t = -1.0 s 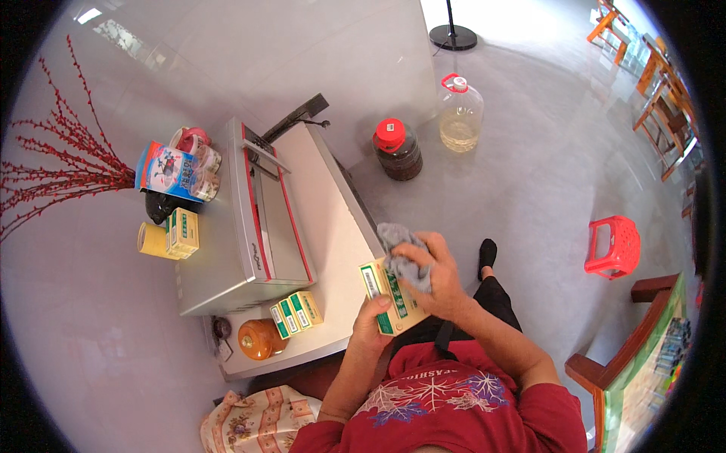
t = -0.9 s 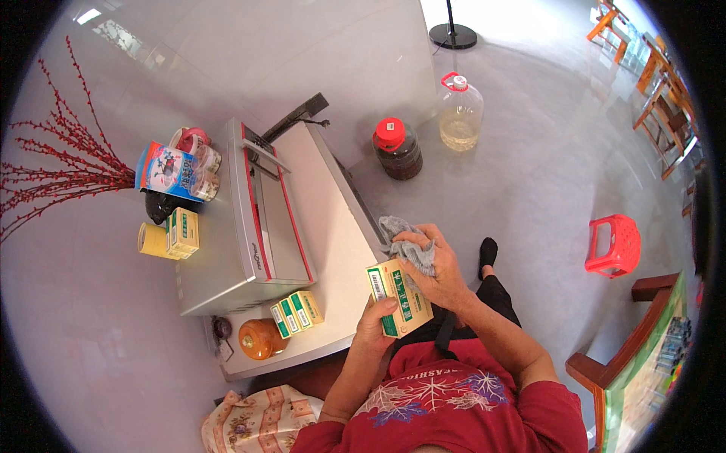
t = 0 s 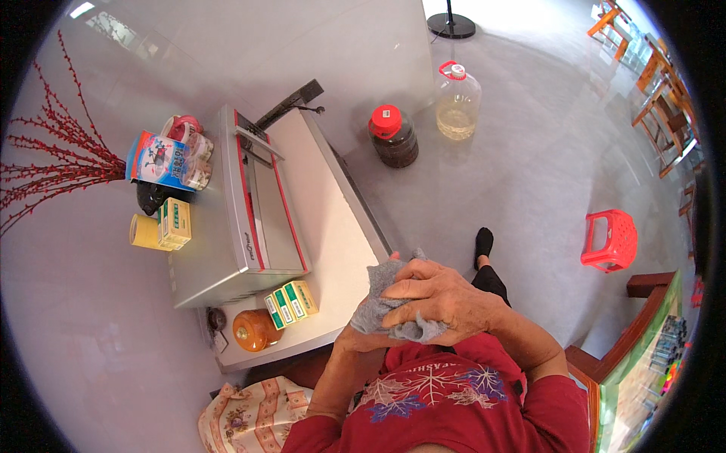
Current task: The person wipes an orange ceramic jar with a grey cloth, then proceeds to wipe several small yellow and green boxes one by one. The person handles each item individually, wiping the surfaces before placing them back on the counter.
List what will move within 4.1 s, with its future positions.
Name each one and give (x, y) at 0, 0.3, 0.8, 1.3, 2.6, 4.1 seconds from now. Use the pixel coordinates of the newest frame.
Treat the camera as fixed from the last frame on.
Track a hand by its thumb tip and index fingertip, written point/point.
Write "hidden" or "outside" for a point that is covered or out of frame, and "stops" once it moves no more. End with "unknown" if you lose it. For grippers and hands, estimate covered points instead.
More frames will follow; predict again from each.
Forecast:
yellow and green box: (398, 298) (400, 301) (372, 274) (390, 289) (363, 265) (386, 307)
grey cloth: (391, 300) (421, 257) (409, 276) (402, 239) (400, 254) (390, 276)
left hand: (413, 337)/(403, 270) (419, 334)/(362, 247) (375, 275)/(358, 242) (382, 286)/(378, 249) (371, 260)/(357, 246) (410, 326)/(390, 276)
right hand: (409, 332)/(391, 318) (415, 257)/(400, 251) (401, 288)/(400, 262) (397, 258)/(400, 231) (392, 275)/(398, 242) (395, 282)/(387, 262)

